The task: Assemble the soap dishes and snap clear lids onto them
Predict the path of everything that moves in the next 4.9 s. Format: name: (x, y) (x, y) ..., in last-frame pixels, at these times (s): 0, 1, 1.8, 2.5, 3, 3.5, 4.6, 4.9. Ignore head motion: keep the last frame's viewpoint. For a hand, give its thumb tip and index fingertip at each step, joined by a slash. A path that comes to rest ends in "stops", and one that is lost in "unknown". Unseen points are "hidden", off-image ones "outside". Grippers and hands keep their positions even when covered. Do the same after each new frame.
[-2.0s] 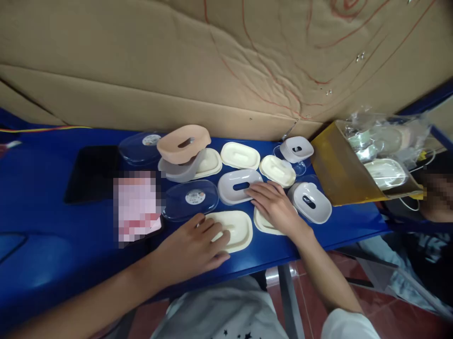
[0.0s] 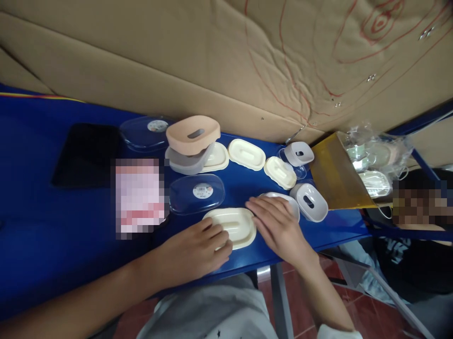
clear lid with sticker: (196, 194) (196, 194) (232, 180) (235, 180) (244, 178) stops
cream soap dish base: (230, 228) (230, 228) (226, 216) (223, 217) (221, 210) (221, 208) (219, 207) (220, 203)
left hand: (225, 250)/(223, 249) (220, 240)/(221, 239) (215, 228)/(228, 216) (212, 228)/(227, 212) (211, 222)/(225, 206) (213, 222)/(219, 214) (210, 220)/(211, 219) (225, 223)/(228, 223)
right hand: (255, 217)/(243, 203) (265, 178)/(258, 165) (243, 191)/(237, 176) (241, 197)/(239, 171) (249, 195)/(246, 172) (264, 181)/(257, 170) (245, 194)/(241, 168) (249, 192)/(246, 166)

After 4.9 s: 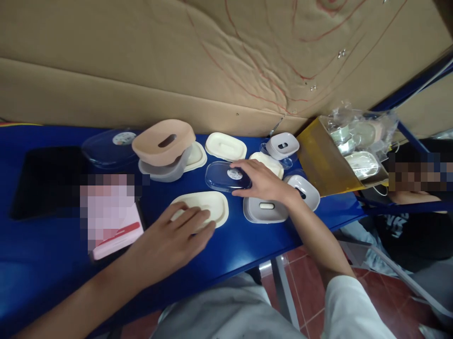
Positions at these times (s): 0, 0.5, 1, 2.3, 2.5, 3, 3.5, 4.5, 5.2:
grey slotted soap tray: (266, 207) (253, 232) (240, 248) (207, 223) (208, 200) (204, 196) stops
cream soap dish base: (266, 206) (254, 231) (238, 244) hidden hidden hidden hidden hidden hidden
clear lid with sticker: (228, 176) (270, 223) (241, 245) (208, 220) (208, 197) (205, 193) stops
cream soap dish base: (200, 210) (200, 212) (200, 212) (264, 212) (265, 220) (241, 229) (241, 231) (239, 233) hidden
grey slotted soap tray: (304, 193) (304, 193) (304, 193) (304, 193) (302, 192) (266, 224) (245, 232) (239, 234) (237, 237)
clear lid with sticker: hidden hidden hidden hidden hidden (298, 183) (298, 183) (282, 209) (237, 234)
left hand: (207, 231)/(212, 229) (234, 259)/(242, 252) (219, 267)/(228, 243) (194, 249)/(194, 219) (215, 229)/(228, 202) (225, 249)/(229, 245) (219, 250)/(231, 234) (223, 254)/(228, 242) (219, 252)/(229, 230)
right hand: (233, 193)/(227, 167) (276, 244)/(278, 212) (254, 263)/(242, 242) (278, 232)/(269, 222) (295, 217)/(297, 200) (277, 247)/(269, 233) (249, 255)/(242, 244) (281, 226)/(286, 198) (250, 261)/(246, 219)

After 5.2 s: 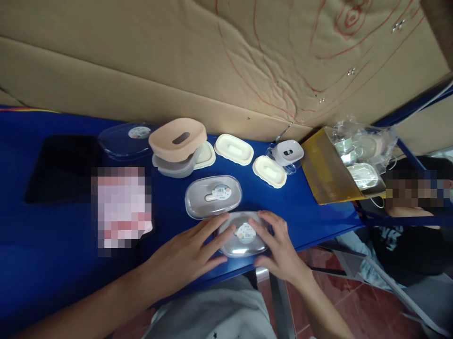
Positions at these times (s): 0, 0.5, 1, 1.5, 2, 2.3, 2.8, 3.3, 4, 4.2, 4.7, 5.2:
grey slotted soap tray: (242, 236) (236, 227) (236, 227) (233, 228) (222, 208) stops
clear lid with sticker: (243, 233) (236, 225) (237, 225) (233, 225) (222, 205) stops
cream soap dish base: (270, 171) (267, 183) (266, 188) (266, 188) (266, 188) (266, 187) (274, 213) (269, 224) (266, 233) (257, 242) (245, 242) (245, 242)
grey slotted soap tray: (287, 152) (287, 152) (289, 156) (300, 164) (269, 236) (259, 240) (244, 248) (258, 249) (267, 234) (258, 244) (247, 244) (247, 244)
left hand: (224, 250)/(235, 228) (221, 240)/(225, 223) (219, 240)/(224, 224) (216, 241)/(220, 225) (209, 230)/(217, 221) (228, 274)/(240, 262) (227, 269)/(228, 259) (231, 273)/(239, 268) (246, 249)/(252, 244) (236, 261)/(241, 257) (231, 266)/(231, 263) (230, 265)/(231, 261)
right hand: (254, 260)/(252, 219) (280, 193)/(281, 177) (293, 179)/(288, 170) (301, 180)/(300, 167) (260, 265)/(257, 248) (278, 210)/(271, 198) (282, 235)/(279, 227) (282, 255)/(292, 239) (272, 254)/(273, 239) (285, 252)/(283, 231) (278, 172)/(273, 167) (281, 171)/(282, 163)

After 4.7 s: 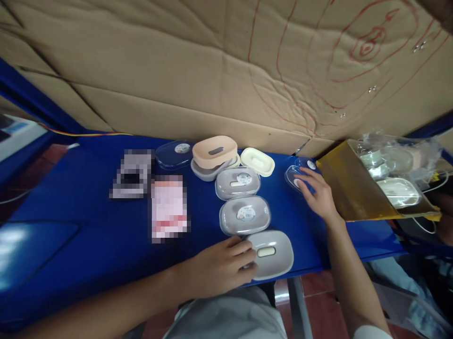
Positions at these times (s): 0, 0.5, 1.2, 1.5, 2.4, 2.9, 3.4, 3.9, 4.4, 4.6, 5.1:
grey slotted soap tray: (268, 254) (268, 254) (268, 254) (268, 254) (268, 247) (273, 253) (271, 253) (273, 251) (279, 257) (301, 236) (314, 208)
clear lid with sticker: (299, 179) (300, 180) (288, 191) (286, 194) (298, 226) (274, 249) (272, 250) (273, 249) (281, 254) (302, 234) (315, 205)
clear lid with sticker: (308, 166) (308, 166) (308, 166) (308, 166) (308, 166) (308, 166) (308, 166) (308, 166) (308, 176) (316, 190) (317, 191)
left hand: (252, 272)/(252, 269) (251, 271)/(252, 268) (252, 272)/(253, 268) (250, 269)/(252, 266) (250, 265)/(251, 262) (251, 263)/(263, 241) (252, 262)/(264, 245) (252, 260)/(265, 248) (260, 271)/(266, 255) (284, 250)/(291, 234) (262, 169)/(268, 151)
right hand: (298, 184)/(293, 179) (302, 184)/(302, 175) (299, 183)/(295, 179) (301, 182)/(295, 179) (312, 235)/(305, 227) (286, 278)/(278, 262) (272, 284)/(274, 258) (290, 279)/(285, 247) (305, 191)/(309, 180) (317, 208)/(319, 194) (316, 202)/(319, 187)

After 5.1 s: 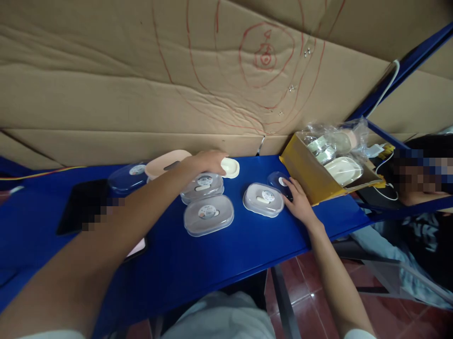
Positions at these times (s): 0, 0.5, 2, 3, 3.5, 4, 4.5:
cream soap dish base: (226, 167) (243, 167) (200, 241) (197, 240) (196, 237) (195, 232) (200, 237)
peach slotted soap tray: (167, 163) (167, 163) (188, 203) (188, 239) (189, 238) (190, 232) (195, 238)
grey slotted soap tray: (166, 186) (166, 186) (166, 186) (166, 186) (163, 185) (178, 182) (180, 197)
left hand: (223, 174)/(228, 157) (243, 181)/(243, 157) (193, 255)/(187, 209) (183, 258)/(191, 226) (178, 256)/(190, 231) (184, 251)/(181, 215) (185, 261)/(190, 226)
right hand: (281, 194)/(283, 180) (278, 223)/(278, 206) (206, 226)/(194, 211) (222, 234)/(204, 225) (184, 192)/(157, 168) (186, 190)/(181, 188) (188, 207)/(184, 205)

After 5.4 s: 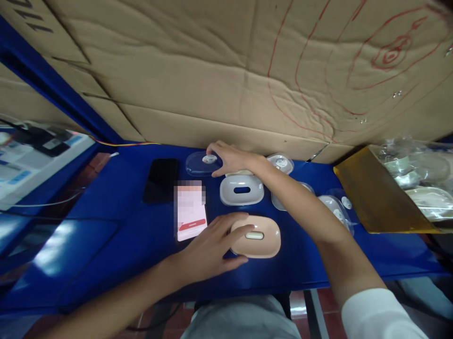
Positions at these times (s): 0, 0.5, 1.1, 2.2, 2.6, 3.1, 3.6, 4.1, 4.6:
peach slotted soap tray: (255, 236) (257, 235) (254, 235) (260, 266) (229, 181) (213, 160) (213, 159) (209, 163) (209, 163)
clear lid with sticker: (204, 163) (263, 231) (256, 232) (263, 266) (230, 177) (214, 157) (214, 156) (210, 160) (210, 160)
grey slotted soap tray: (241, 189) (241, 189) (241, 189) (253, 209) (268, 236) (273, 239) (275, 238) (282, 236) (270, 239)
cream soap dish base: (244, 167) (244, 167) (244, 167) (244, 167) (244, 167) (244, 167) (244, 167) (247, 196) (246, 246)
left hand: (243, 254)/(255, 230) (243, 252)/(252, 225) (239, 250)/(251, 231) (230, 277)/(261, 256) (217, 190)/(210, 170) (211, 168)/(201, 153) (223, 168)/(218, 148) (239, 213)/(239, 211) (244, 262)/(260, 232)
right hand: (216, 174)/(209, 157) (276, 255)/(275, 231) (266, 258)/(258, 237) (276, 229)/(260, 218) (294, 258)/(279, 244) (294, 265)/(285, 249) (293, 262)/(286, 248) (299, 261)/(295, 250) (292, 264)/(283, 253)

